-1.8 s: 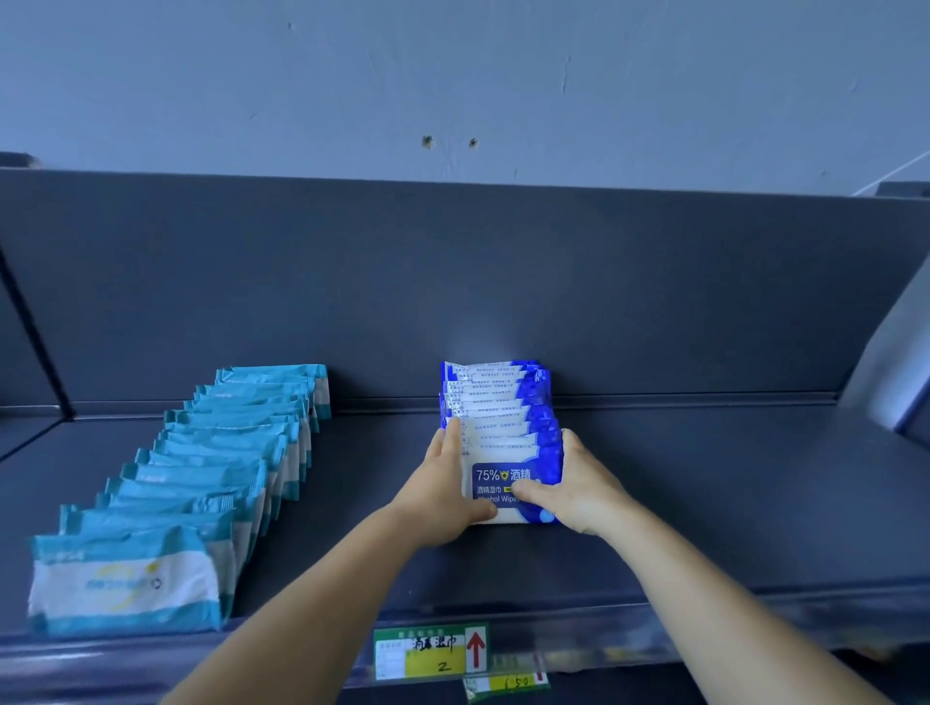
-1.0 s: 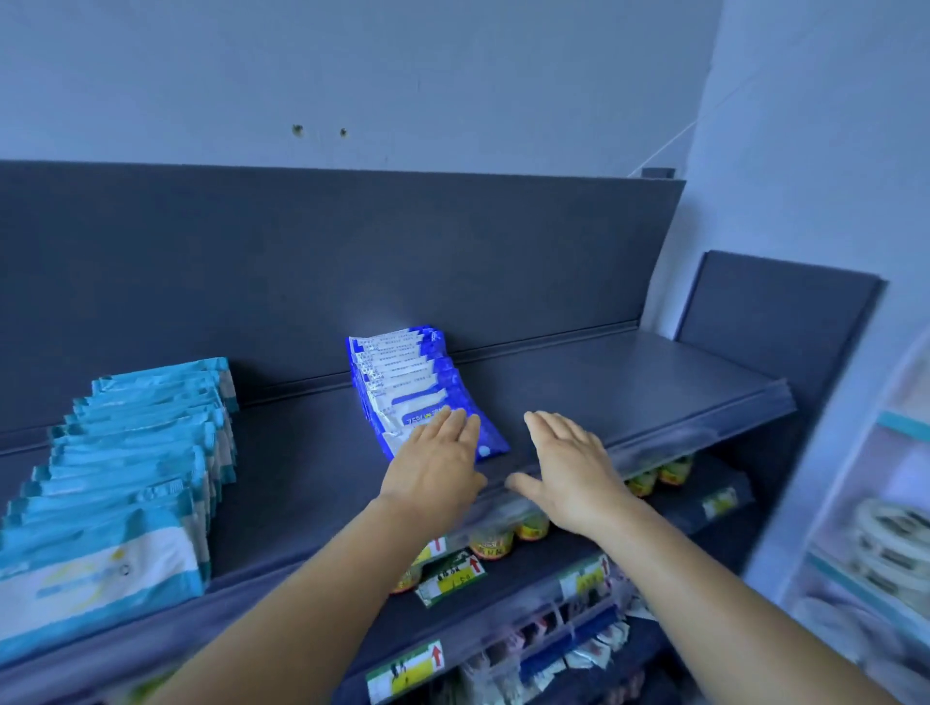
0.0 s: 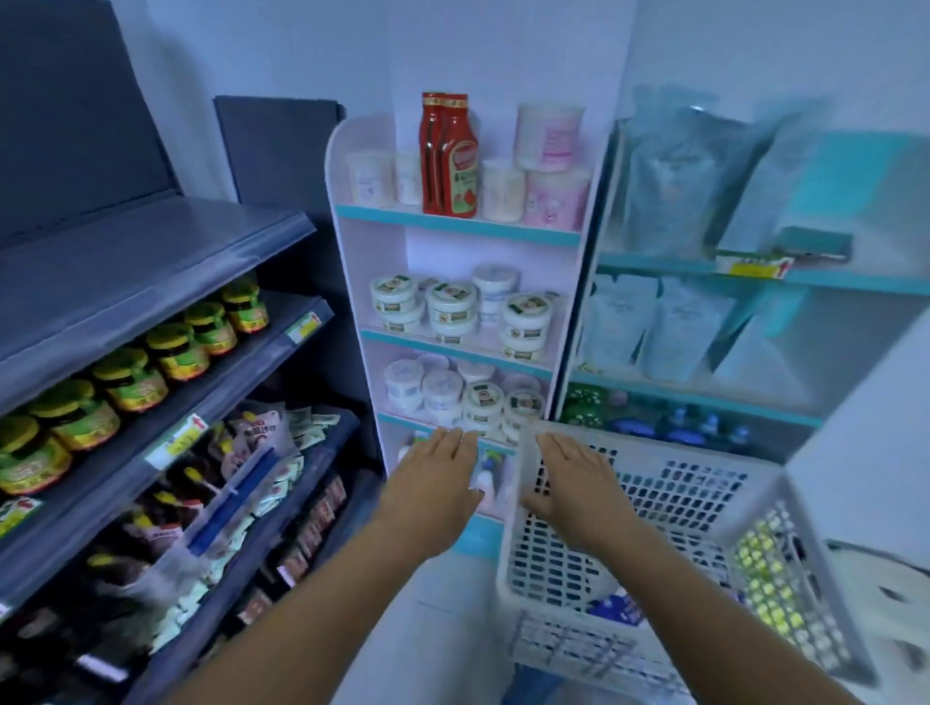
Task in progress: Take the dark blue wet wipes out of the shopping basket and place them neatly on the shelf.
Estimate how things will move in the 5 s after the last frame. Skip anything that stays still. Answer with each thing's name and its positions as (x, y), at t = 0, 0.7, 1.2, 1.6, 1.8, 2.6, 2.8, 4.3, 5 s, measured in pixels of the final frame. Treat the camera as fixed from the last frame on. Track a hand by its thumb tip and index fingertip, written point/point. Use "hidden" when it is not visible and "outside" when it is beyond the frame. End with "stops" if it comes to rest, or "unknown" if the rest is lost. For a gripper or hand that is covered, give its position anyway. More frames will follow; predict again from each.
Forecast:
dark blue wet wipe packs: hidden (648, 610) (648, 610) (648, 610) (648, 610) (645, 572) (633, 548) (627, 569) (574, 564)
blue and white wet wipe pack: hidden (695, 628) (695, 628) (697, 607) (683, 596) (595, 514) stops
left hand: (484, 474)/(476, 413) (696, 553)/(689, 502) (679, 598)/(684, 551) (660, 608)/(663, 563) (649, 597)/(653, 553) (651, 606)/(652, 561) (624, 574)/(633, 537) (601, 556)/(596, 549) (570, 562)/(556, 551)
right hand: (514, 486)/(537, 424) (738, 566)/(748, 515) (711, 638)/(720, 580) (706, 644)/(710, 605) (695, 630)/(701, 591) (687, 607)/(698, 565) (656, 573)/(656, 532) (669, 562)/(670, 557) (645, 588)/(620, 564)

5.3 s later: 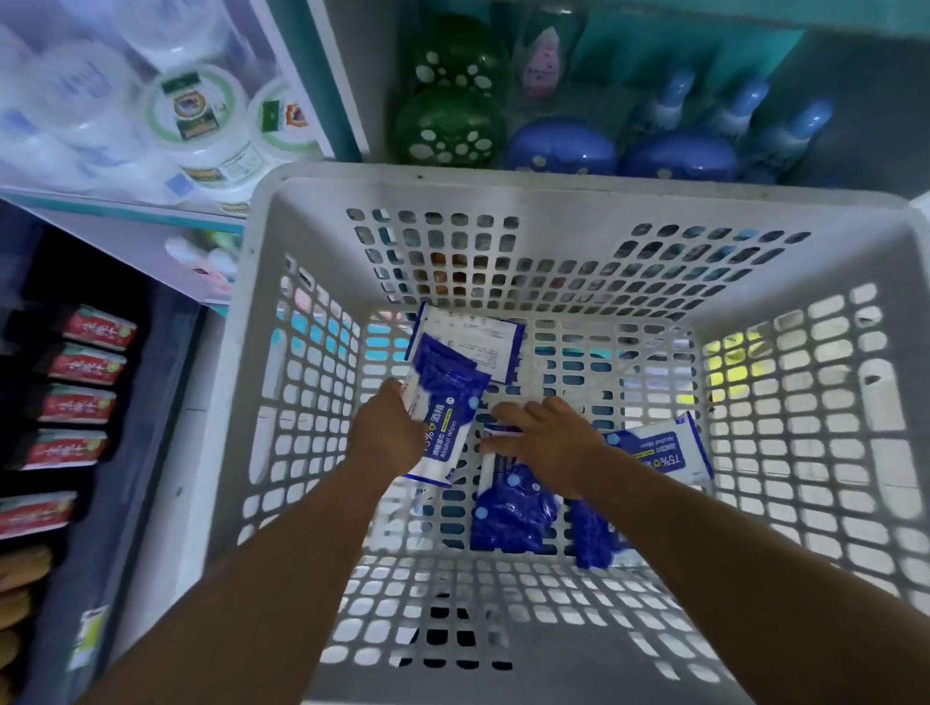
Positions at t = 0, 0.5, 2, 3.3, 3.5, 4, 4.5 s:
dark blue wet wipe packs: (514, 497) (541, 446) hidden hidden hidden hidden hidden
right hand: (529, 457)/(472, 429) (558, 450)/(558, 426) unknown

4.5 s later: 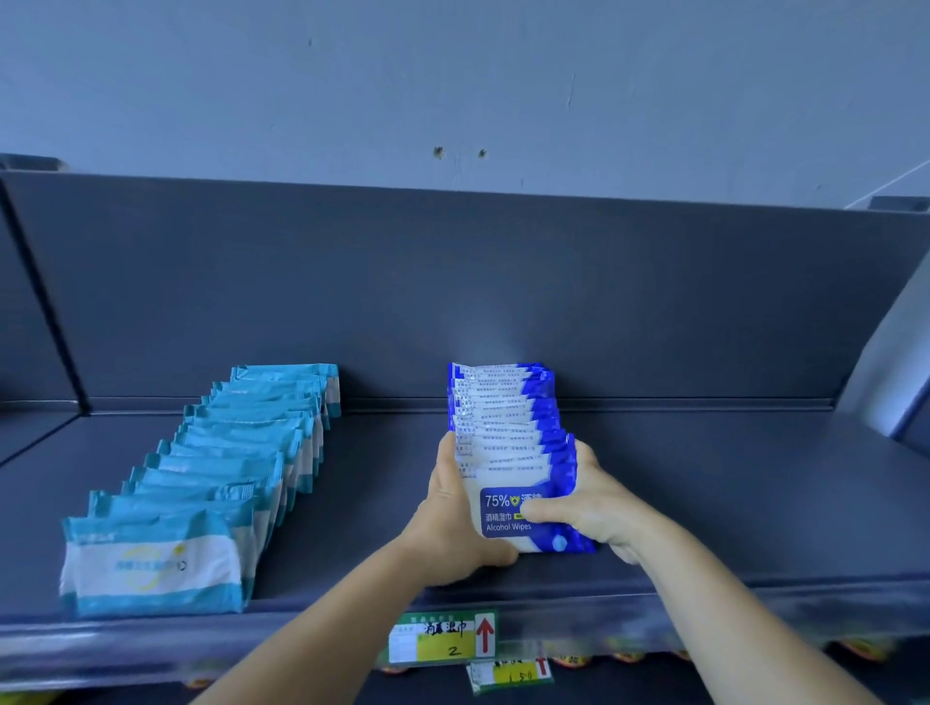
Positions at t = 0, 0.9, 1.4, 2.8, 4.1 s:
dark blue wet wipe packs: (520, 504) (527, 529) stops
left hand: (516, 556)/(475, 437) (523, 543)/(522, 448) outside/(672, 614) unknown
right hand: (520, 518)/(544, 447) (530, 538)/(559, 433) outside/(741, 636) unknown

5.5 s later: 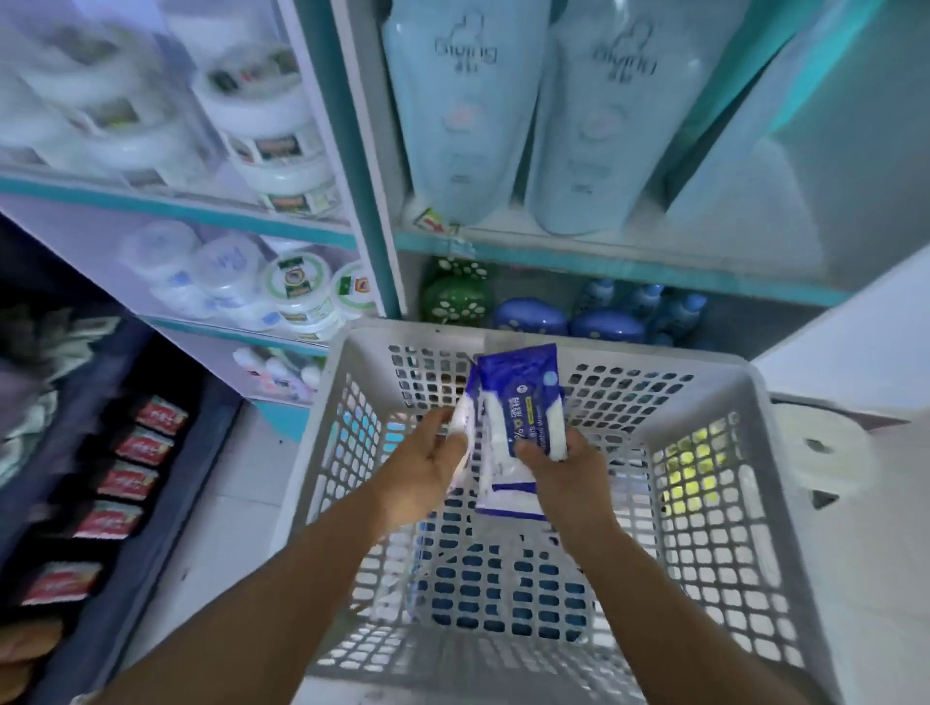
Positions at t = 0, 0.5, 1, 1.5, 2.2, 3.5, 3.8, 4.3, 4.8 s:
blue and white wet wipe pack: (465, 429) (110, 388) hidden hidden hidden hidden hidden hidden hidden
dark blue wet wipe packs: (520, 424) (230, 367) hidden hidden hidden hidden hidden hidden hidden
left hand: (465, 423)/(470, 402) (116, 435)/(146, 416) unknown
right hand: (520, 440)/(525, 431) (286, 383)/(276, 340) unknown

